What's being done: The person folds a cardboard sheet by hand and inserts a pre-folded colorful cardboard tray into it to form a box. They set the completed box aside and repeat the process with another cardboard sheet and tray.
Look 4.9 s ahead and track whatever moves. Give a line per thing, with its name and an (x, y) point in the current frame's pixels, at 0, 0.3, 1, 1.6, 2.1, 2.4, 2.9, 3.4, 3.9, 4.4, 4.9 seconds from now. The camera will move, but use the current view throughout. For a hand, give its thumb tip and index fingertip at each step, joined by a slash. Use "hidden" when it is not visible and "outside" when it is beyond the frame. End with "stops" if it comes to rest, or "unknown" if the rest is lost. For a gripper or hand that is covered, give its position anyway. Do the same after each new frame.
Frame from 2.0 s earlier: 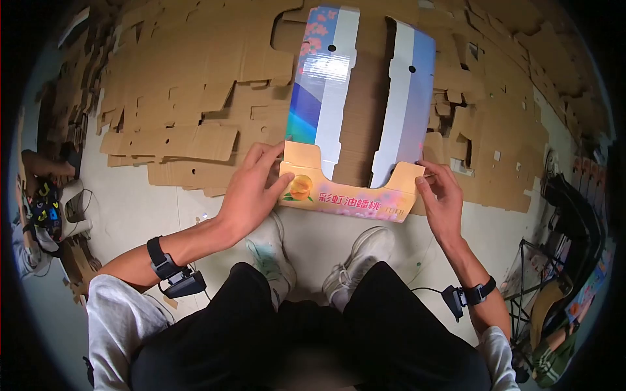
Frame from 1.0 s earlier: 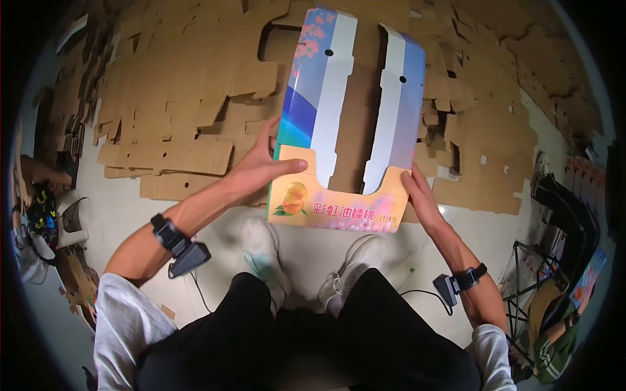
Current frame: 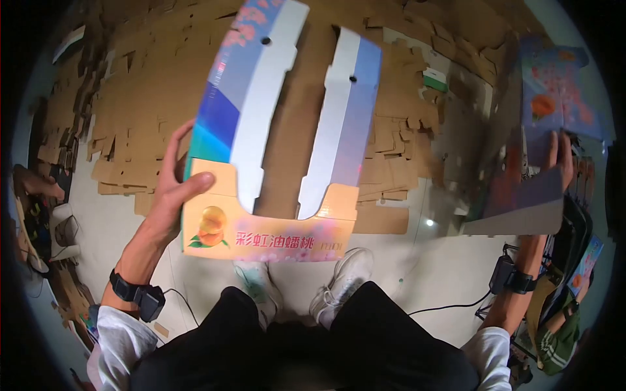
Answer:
colorful peach box with orange and blue ends: (284, 142) (147, 96) (223, 105) (282, 118) (324, 167) (310, 193) (314, 200) (335, 228) (333, 222) (340, 208) (343, 201)
cardboard box sheet with pink and blue ends: (528, 137) (397, 152) (377, 144) (410, 123) (329, 73) stops
left hand: (212, 173)/(197, 121) (36, 154)/(52, 128) (111, 124)/(132, 109) (188, 161)/(186, 109) (281, 216)/(264, 183) (273, 256)/(256, 211) (298, 128)/(288, 91) (325, 134)/(326, 131) (248, 102)/(249, 100) (276, 94)/(286, 97) (288, 102)/(296, 101)
right hand: (549, 137)/(555, 128) (393, 88)/(384, 73) (434, 197)/(438, 207) (430, 174)/(435, 165) (407, 165)/(411, 155) (379, 150)/(390, 121) (333, 131)/(350, 109) (368, 146)/(374, 140) (410, 122)/(412, 116) (391, 109)/(380, 110) (411, 113)/(403, 108)

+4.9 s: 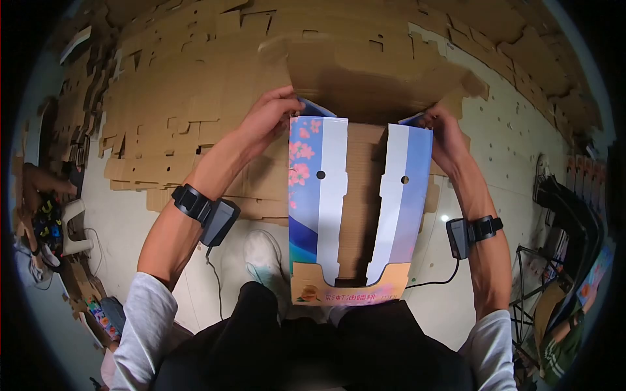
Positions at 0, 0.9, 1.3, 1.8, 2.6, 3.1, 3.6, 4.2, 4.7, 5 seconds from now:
colorful peach box with orange and blue ends: (358, 200) (357, 214) (357, 213) (362, 211) (527, 171) stops
cardboard box sheet with pink and blue ends: (328, 44) (328, 44) (328, 44) (328, 44) (328, 94) (354, 109) (415, 73) (375, 56) (344, 84) (349, 94)
left hand: (302, 98)/(310, 96) (312, 141)/(318, 120) (319, 136)/(318, 117) (304, 141)/(312, 136) (235, 160)/(221, 137) (310, 234)/(293, 204) (263, 153)/(268, 138) (286, 103)/(280, 118) (307, 245)/(295, 248) (269, 208)/(265, 182)
right hand: (429, 110)/(421, 105) (422, 144)/(413, 138) (417, 140)/(414, 138) (424, 154)/(423, 142) (448, 226)/(438, 232) (460, 172)/(453, 165) (504, 88)/(510, 79) (405, 140)/(400, 145) (410, 174)/(409, 172) (389, 189)/(399, 176)

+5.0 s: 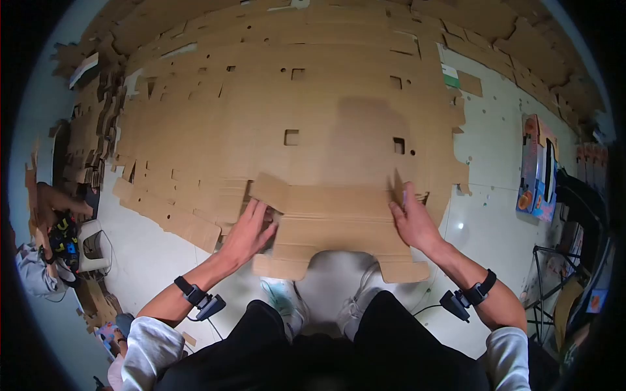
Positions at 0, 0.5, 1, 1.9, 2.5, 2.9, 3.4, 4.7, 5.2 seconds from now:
cardboard box sheet with pink and blue ends: (344, 112) (332, 131) (331, 131) (316, 143) (314, 144) (309, 146) (306, 147) (336, 151) (342, 147)
left hand: (278, 227)/(272, 202) (264, 229)/(255, 203) (266, 228)/(283, 204) (282, 244)/(298, 225) (239, 225)/(230, 202) (222, 214)/(214, 200) (235, 227)/(224, 204) (277, 238)/(303, 227) (299, 222)/(289, 193)
right hand: (393, 202)/(403, 188) (385, 234)/(386, 220) (428, 246)/(416, 222) (366, 234)/(352, 223) (364, 236)/(345, 226) (363, 234)/(349, 226) (361, 231)/(349, 224) (358, 226)/(350, 217) (398, 174)/(390, 180)

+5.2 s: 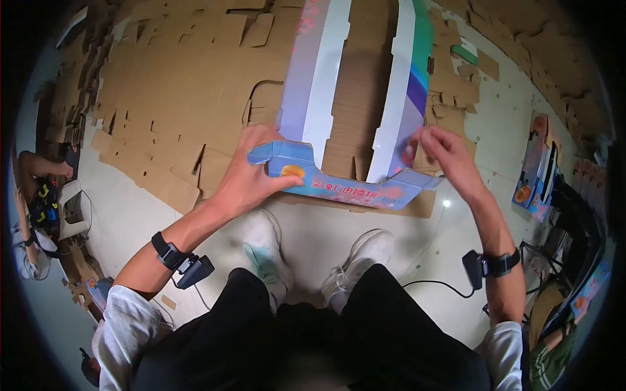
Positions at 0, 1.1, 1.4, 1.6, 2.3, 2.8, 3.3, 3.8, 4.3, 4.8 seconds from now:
cardboard box sheet with pink and blue ends: (359, 98) (363, 83) (365, 86) (364, 89) (365, 87) (379, 124) (388, 166) (393, 165) (393, 168) (387, 171)
left hand: (296, 181)/(288, 146) (290, 121)/(286, 113) (292, 116)/(280, 119) (290, 118)/(279, 127) (297, 119)/(276, 122) (297, 131)/(284, 98) (332, 168)/(336, 125) (330, 165)/(337, 117) (330, 170)/(336, 119) (321, 122)/(326, 120)
right hand: (417, 139)/(406, 145) (418, 155)/(420, 146) (422, 153)/(422, 146) (421, 149)/(419, 147) (413, 143)/(422, 152) (338, 262)/(337, 236) (383, 151)/(351, 111) (378, 145)/(350, 104) (379, 147)/(351, 107) (382, 152)/(351, 115)

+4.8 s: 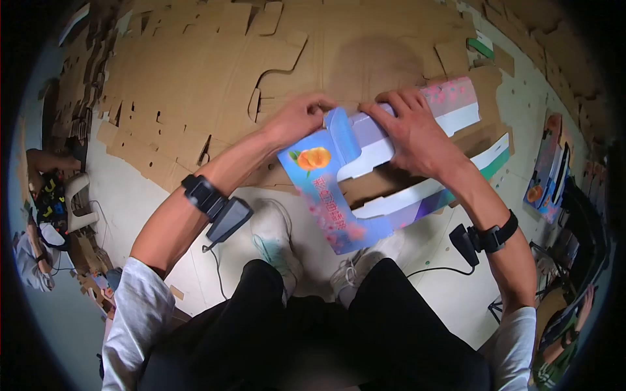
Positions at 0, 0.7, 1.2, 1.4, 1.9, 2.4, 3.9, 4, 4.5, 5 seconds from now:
cardboard box sheet with pink and blue ends: (401, 166) (402, 179) (403, 180) (403, 181) (407, 182) (403, 180) (368, 169) (367, 173) (379, 190) (394, 177)
left hand: (334, 113)/(339, 110) (338, 158)/(349, 136) (322, 157)/(324, 133) (338, 176)/(336, 145) (344, 169)/(334, 155) (360, 158)/(338, 145) (370, 97)/(377, 61) (374, 96)/(373, 68) (289, 54)/(299, 58) (350, 28)/(353, 37)
right hand: (396, 146)/(365, 107) (395, 161)/(360, 133) (393, 158)/(359, 131) (391, 158)/(360, 131) (392, 157)/(360, 131) (391, 160)/(361, 132) (412, 86)/(422, 62) (413, 92)/(422, 69) (439, 107)/(450, 130) (447, 121)/(453, 147)

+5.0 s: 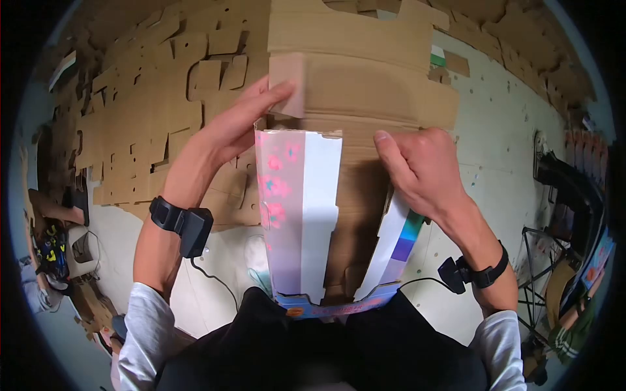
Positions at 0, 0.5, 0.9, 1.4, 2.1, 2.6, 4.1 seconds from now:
cardboard box sheet with pink and blue ends: (347, 195) (343, 191) (323, 185) (322, 200) (322, 203) stops
left hand: (292, 81)/(301, 85) (285, 89)/(291, 84) (241, 99)/(248, 75) (258, 112)/(270, 112) (273, 133)/(275, 115) (314, 149)/(318, 111) (323, 146)/(335, 115)
right hand: (380, 139)/(395, 159) (447, 84)/(421, 75) (389, 89)/(371, 80) (383, 99)/(366, 106) (384, 155)/(378, 145) (370, 159)/(369, 136) (369, 139)/(376, 152)

